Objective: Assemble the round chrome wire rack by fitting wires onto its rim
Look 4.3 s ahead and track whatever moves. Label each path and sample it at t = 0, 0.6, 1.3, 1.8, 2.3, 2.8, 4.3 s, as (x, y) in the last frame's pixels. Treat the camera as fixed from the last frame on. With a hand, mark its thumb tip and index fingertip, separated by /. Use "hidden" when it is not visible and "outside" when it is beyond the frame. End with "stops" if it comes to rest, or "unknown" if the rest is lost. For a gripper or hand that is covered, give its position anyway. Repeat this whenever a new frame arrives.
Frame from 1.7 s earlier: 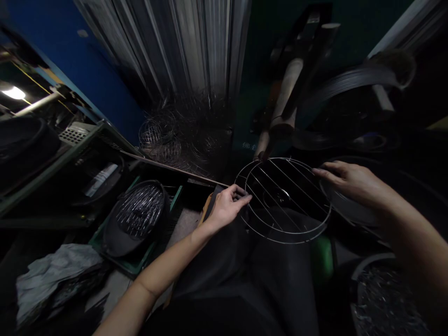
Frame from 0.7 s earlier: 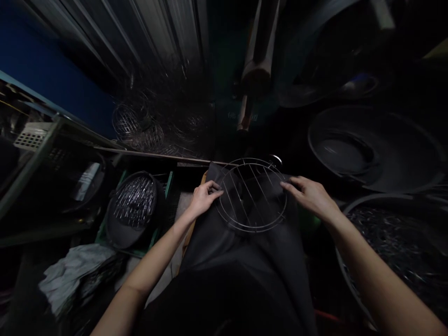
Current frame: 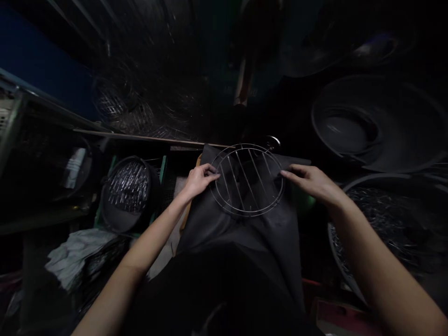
round chrome wire rack: (247, 179) (248, 179) (247, 178) (247, 180) (240, 167) (233, 164) (209, 131)
left hand: (221, 175)/(218, 174) (220, 175)/(219, 175) (220, 173)/(218, 173) (219, 174)/(217, 174) (207, 174)/(206, 173) (200, 168)/(198, 168) (175, 131)/(171, 133)
right hand: (282, 172)/(283, 175) (281, 172)/(285, 169) (280, 170)/(280, 172) (280, 171)/(281, 174) (275, 170)/(278, 176) (266, 149)/(268, 155) (240, 101)/(246, 101)

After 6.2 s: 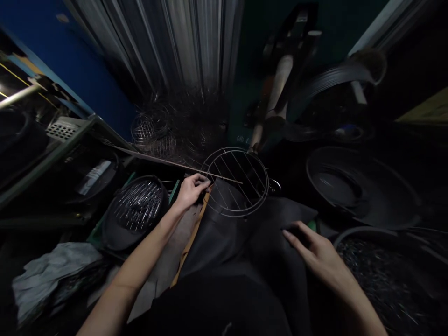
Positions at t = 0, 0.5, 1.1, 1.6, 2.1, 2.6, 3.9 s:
round chrome wire rack: (234, 181) (240, 224) (244, 226) (249, 224) (245, 202) (246, 185) (242, 178)
left hand: (211, 182)/(208, 183) (244, 198)/(248, 198) (255, 200)/(260, 199) (246, 197)/(250, 195) (247, 177)/(252, 178) (249, 158)/(250, 157) (253, 149)/(256, 148)
right hand: (285, 232)/(283, 230) (284, 200)/(280, 197) (256, 195)/(252, 193) (256, 192)/(253, 194) (264, 175)/(258, 178) (265, 159)/(261, 160) (264, 150)/(262, 152)

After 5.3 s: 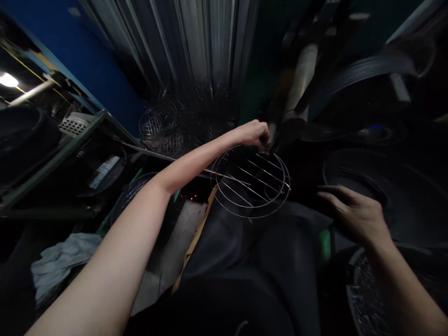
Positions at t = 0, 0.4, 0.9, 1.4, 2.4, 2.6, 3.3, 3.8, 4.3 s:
round chrome wire rack: (252, 180) (259, 189) (251, 187) (256, 230) (260, 228) (259, 227) (258, 228) stops
left hand: (262, 153)/(264, 151) (259, 169)/(257, 167) (240, 162)/(237, 161) (223, 198)/(221, 199) (231, 216)/(218, 185) (232, 217)/(218, 184) (235, 217)/(216, 183) (234, 220)/(215, 185) (229, 221)/(212, 185)
right hand: (320, 192)/(316, 191) (321, 218)/(316, 216) (280, 202)/(275, 203) (280, 214)/(284, 216) (303, 225)/(305, 208) (282, 226)/(295, 202) (283, 227)/(297, 201) (282, 228)/(294, 203) (285, 233)/(301, 200)

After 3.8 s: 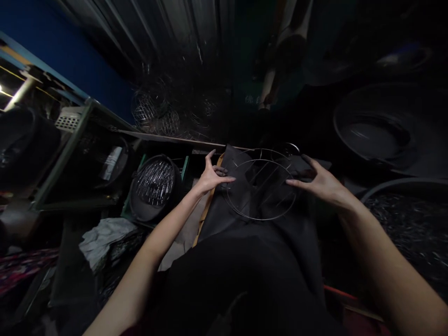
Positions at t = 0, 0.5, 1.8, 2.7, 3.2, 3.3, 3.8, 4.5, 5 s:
round chrome wire rack: (261, 185) (260, 185) (263, 185) (266, 164) (266, 161) (268, 161) (257, 165) (257, 170) (258, 171)
left hand: (236, 180)/(215, 152) (231, 182)/(211, 153) (237, 180)/(218, 153) (274, 160)/(284, 138) (279, 153)/(292, 119) (275, 151)/(284, 128) (230, 155)/(225, 149) (229, 163)/(223, 158) (230, 169)/(223, 163)

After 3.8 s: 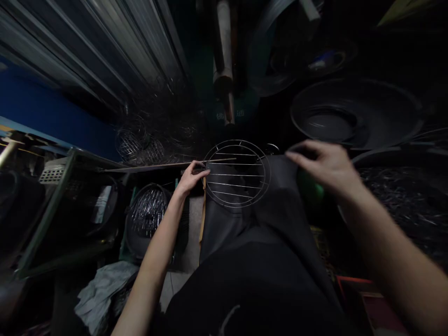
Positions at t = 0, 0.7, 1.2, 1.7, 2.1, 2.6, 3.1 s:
round chrome wire rack: (237, 174) (238, 179) (239, 179) (234, 179) (233, 171) (234, 168) (210, 168)
left hand: (210, 171)/(204, 166) (212, 178)/(206, 174) (214, 183)/(207, 179) (212, 185)/(205, 180) (210, 178)/(202, 175) (207, 184)/(199, 181) (192, 183)/(185, 182)
right hand: (287, 153)/(286, 152) (261, 184)/(267, 189) (265, 188)/(272, 189) (262, 185)/(269, 186) (260, 173)/(266, 173) (261, 178)/(264, 178) (236, 175)/(240, 177)

